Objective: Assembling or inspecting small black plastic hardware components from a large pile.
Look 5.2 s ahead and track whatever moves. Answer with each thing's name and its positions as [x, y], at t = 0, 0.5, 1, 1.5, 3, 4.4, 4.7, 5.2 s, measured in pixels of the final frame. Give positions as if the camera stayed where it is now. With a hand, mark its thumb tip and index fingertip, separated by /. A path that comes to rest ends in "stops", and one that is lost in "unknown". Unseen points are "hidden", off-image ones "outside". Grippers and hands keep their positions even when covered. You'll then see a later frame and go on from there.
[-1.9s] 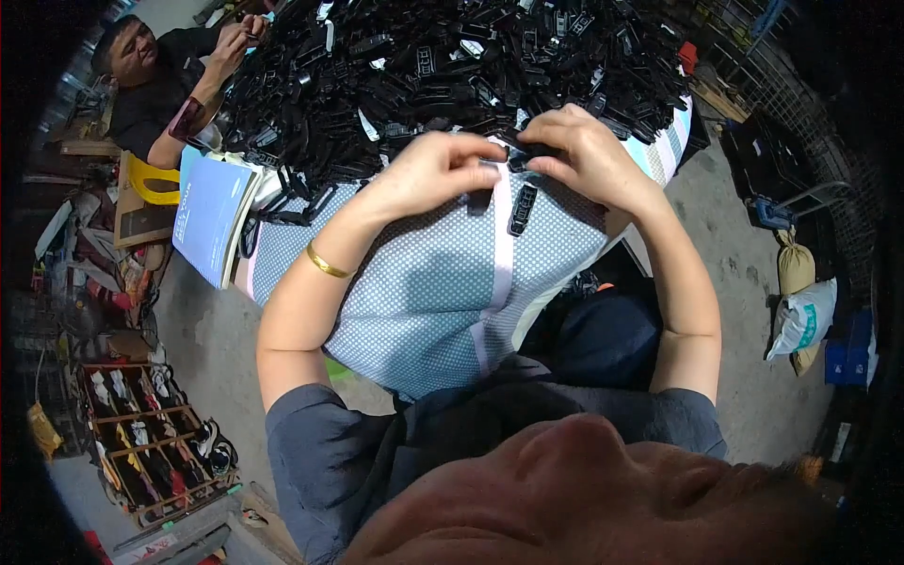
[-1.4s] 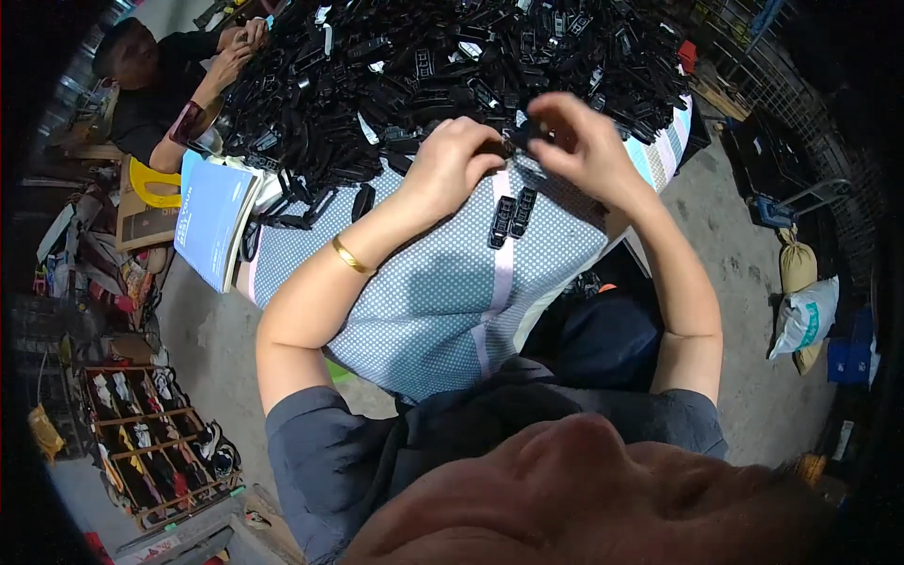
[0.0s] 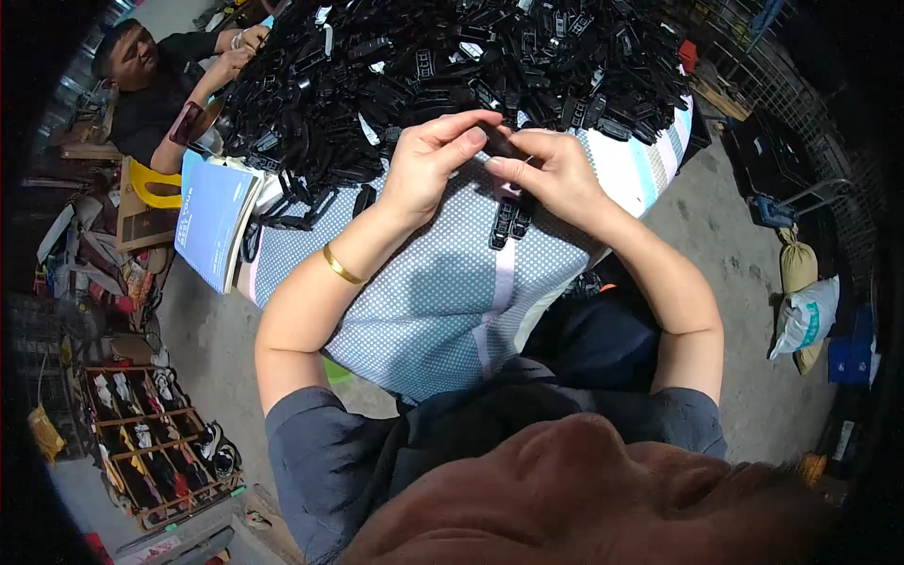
black plastic clip: [497, 141] [485, 217] stops
black plastic clip: hidden hidden [519, 146] [524, 111] [502, 209] [540, 242] stops
left hand: [475, 134]/[490, 115] [512, 197]/[519, 174] [510, 162]/[507, 140] [499, 122]/[516, 119] [516, 184]/[513, 174] [476, 113]/[480, 98] [480, 115]/[487, 98] [486, 109]/[498, 93]
right hand: [489, 166]/[493, 157] [544, 146]/[550, 129] [550, 159]/[555, 149] [535, 111]/[534, 83] [526, 70]/[532, 47] [503, 135]/[499, 100] [503, 138]/[499, 100] [490, 143]/[493, 124]

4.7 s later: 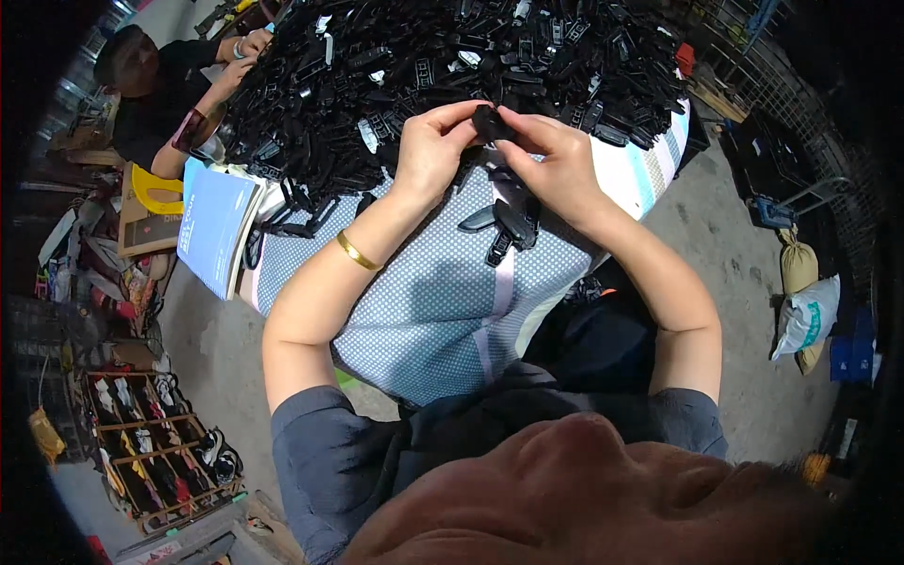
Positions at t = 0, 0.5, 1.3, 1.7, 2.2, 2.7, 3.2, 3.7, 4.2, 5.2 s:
black plastic clip: [489, 124] [500, 125] [498, 207] stops
black plastic clip: hidden hidden hidden hidden [507, 124] [507, 120] [506, 124] [511, 137] [516, 136] [489, 165]
left hand: [480, 123]/[486, 105] [485, 116]/[497, 100] [501, 157]/[497, 151] [498, 144]/[504, 122] [498, 116]/[483, 101] [493, 124]/[498, 101] [491, 116]/[503, 99] [495, 134]/[508, 116] [504, 143]/[523, 121] [526, 167]/[519, 167]
right hand: [502, 145]/[498, 108] [490, 150]/[492, 131] [526, 135]/[521, 124] [510, 179]/[519, 156] [534, 136]/[525, 124] [522, 122]/[508, 116] [499, 143]/[498, 131] [503, 154]/[500, 142] [511, 150]/[500, 102] [462, 204]/[462, 107]

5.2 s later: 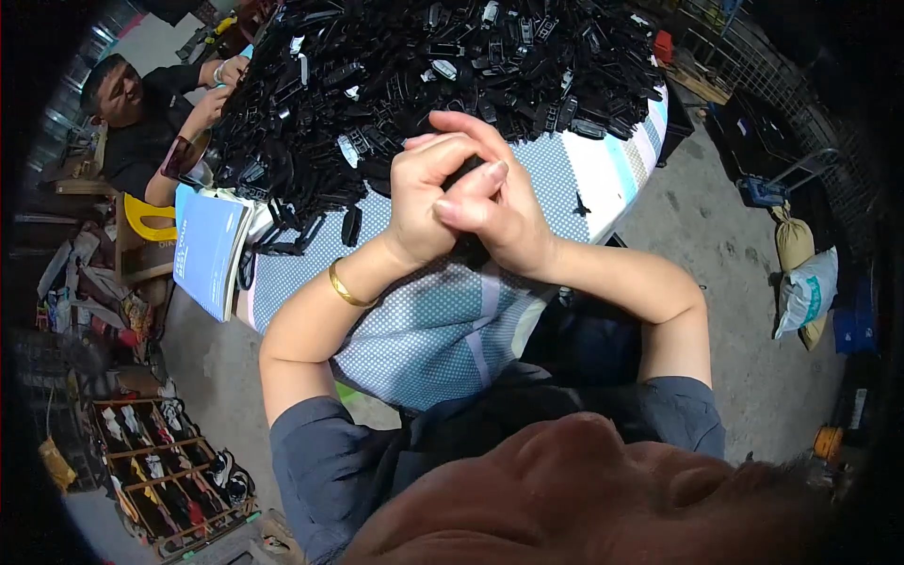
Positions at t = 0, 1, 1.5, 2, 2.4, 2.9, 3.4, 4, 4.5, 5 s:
black plastic clip: [463, 172] [496, 194] [514, 206] stops
black plastic clip: hidden hidden [460, 175] [464, 145] [458, 136] [466, 126] [485, 146] [497, 202] stops
left hand: [499, 171]/[493, 171] [518, 182]/[510, 160] [469, 186]/[452, 172] [462, 134]/[466, 129] [453, 128]/[457, 116] [454, 118]/[463, 101] [468, 138]/[469, 119] [463, 168]/[454, 152] [455, 130]/[454, 113] [448, 123]/[451, 102]
right hand: [436, 214]/[432, 117] [529, 68]/[510, 48] [536, 67]/[524, 52] [505, 113]/[489, 98] [483, 127]/[473, 128] [474, 134]/[482, 119] [497, 173]/[503, 158] [483, 149]/[489, 142] [494, 114]/[477, 99] [488, 121]/[471, 104]

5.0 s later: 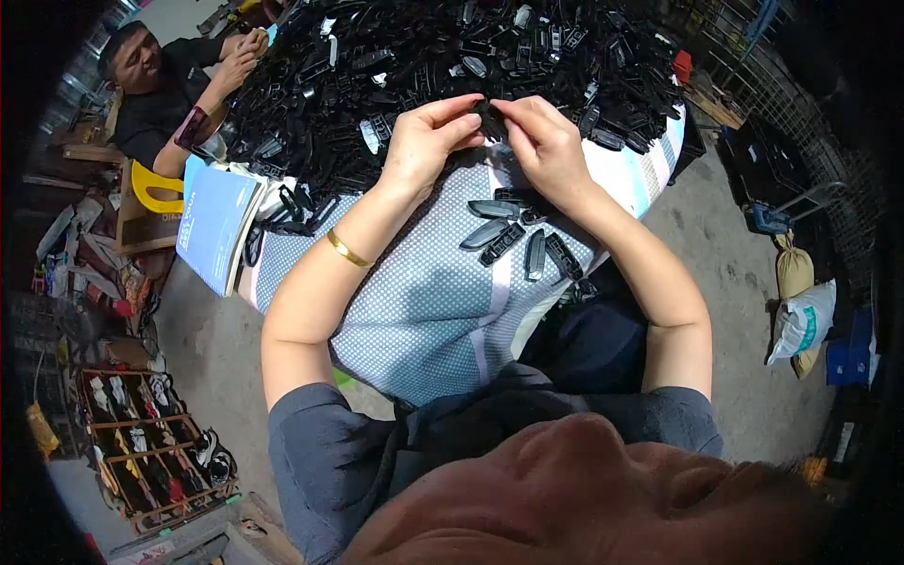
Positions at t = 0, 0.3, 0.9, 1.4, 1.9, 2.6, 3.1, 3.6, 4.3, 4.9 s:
black plastic clip: [490, 119] [487, 115] [494, 133] [496, 195] [496, 195] hidden hidden hidden hidden hidden
black plastic clip: hidden hidden hidden hidden [458, 146] [456, 131] [462, 144] [491, 199] [497, 216] [497, 216]
black plastic clip: hidden hidden hidden hidden hidden hidden hidden hidden [453, 140] [468, 130]
left hand: [471, 119]/[474, 99] [475, 117]/[479, 99] [478, 124]/[483, 107] [459, 178]/[452, 164] [469, 152]/[469, 130] [452, 142]/[453, 118] [445, 137]/[461, 122] [466, 168]/[466, 148] [457, 134]/[465, 120] [459, 136]/[460, 112]
right hand: [510, 121]/[495, 102] [501, 125]/[490, 100] [489, 159]/[497, 142] [498, 122]/[493, 103] [483, 130]/[485, 110] [467, 150]/[469, 123] [456, 169]/[465, 154] [512, 195]/[505, 175] [484, 93]/[492, 69] [473, 152]/[483, 129]

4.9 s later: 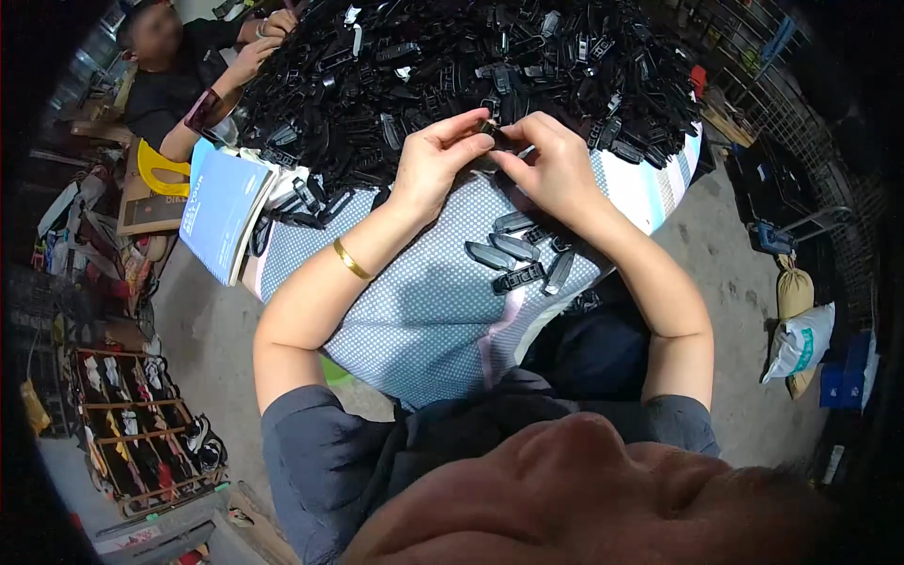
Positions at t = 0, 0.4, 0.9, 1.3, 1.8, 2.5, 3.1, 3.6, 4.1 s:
black plastic clip: [494, 131] [489, 139] [520, 206] [527, 222] [527, 222] [527, 222] [527, 222] [527, 222] hidden
black plastic clip: hidden hidden hidden hidden hidden [528, 136] [492, 141] [496, 140] [506, 223]
left hand: [483, 137]/[486, 113] [474, 132]/[486, 116] [489, 158]/[496, 133] [490, 169]/[489, 158] [480, 154]/[493, 132] [518, 196]/[539, 175] [480, 136]/[487, 117] [478, 130]/[494, 115] [422, 163]/[428, 134]
right hand: [496, 154]/[507, 131] [480, 160]/[487, 141] [530, 220]/[521, 198] [518, 161]/[508, 140] [536, 195]/[525, 172] [539, 138]/[532, 114] [509, 142]/[498, 136] [489, 160]/[493, 147] [520, 235]/[507, 217]

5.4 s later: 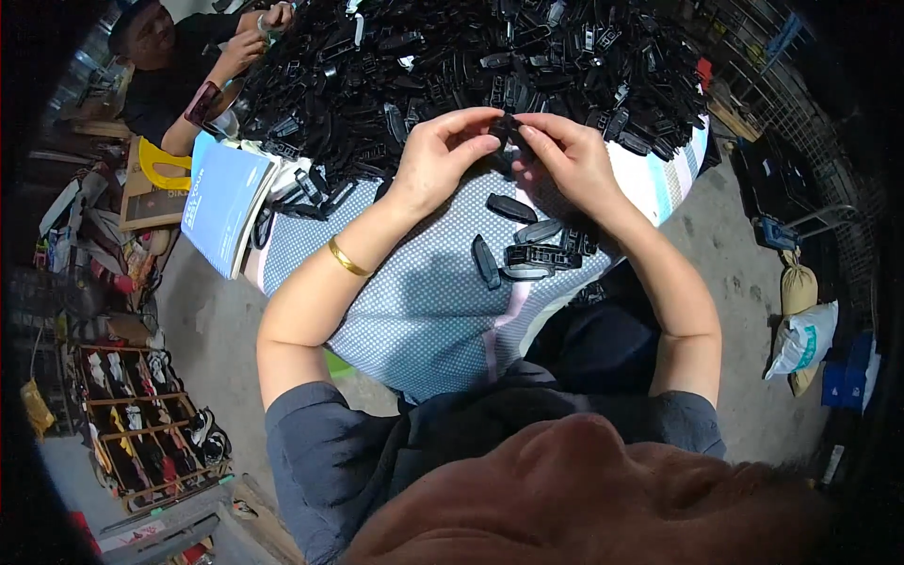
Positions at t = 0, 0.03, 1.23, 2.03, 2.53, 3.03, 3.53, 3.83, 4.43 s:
black plastic clip: [504, 131] [504, 131] [514, 185] [514, 185] [514, 185] [514, 185] hidden hidden hidden
black plastic clip: hidden hidden [485, 138] [486, 131] [500, 143] [493, 132] [501, 125] [498, 132] [498, 176]
left hand: [492, 144]/[494, 120] [492, 143]/[495, 119] [466, 179]/[464, 160] [487, 143]/[489, 115] [499, 165]/[500, 141] [486, 149]/[488, 120] [480, 133]/[486, 101] [474, 125]/[491, 102] [427, 146]/[429, 123]
right hand: [522, 134]/[510, 125] [520, 134]/[509, 125] [494, 153]/[503, 141] [504, 143]/[495, 96] [514, 122]/[508, 75] [509, 133]/[499, 139] [495, 137]/[500, 120] [486, 154]/[488, 134] [512, 187]/[491, 164]

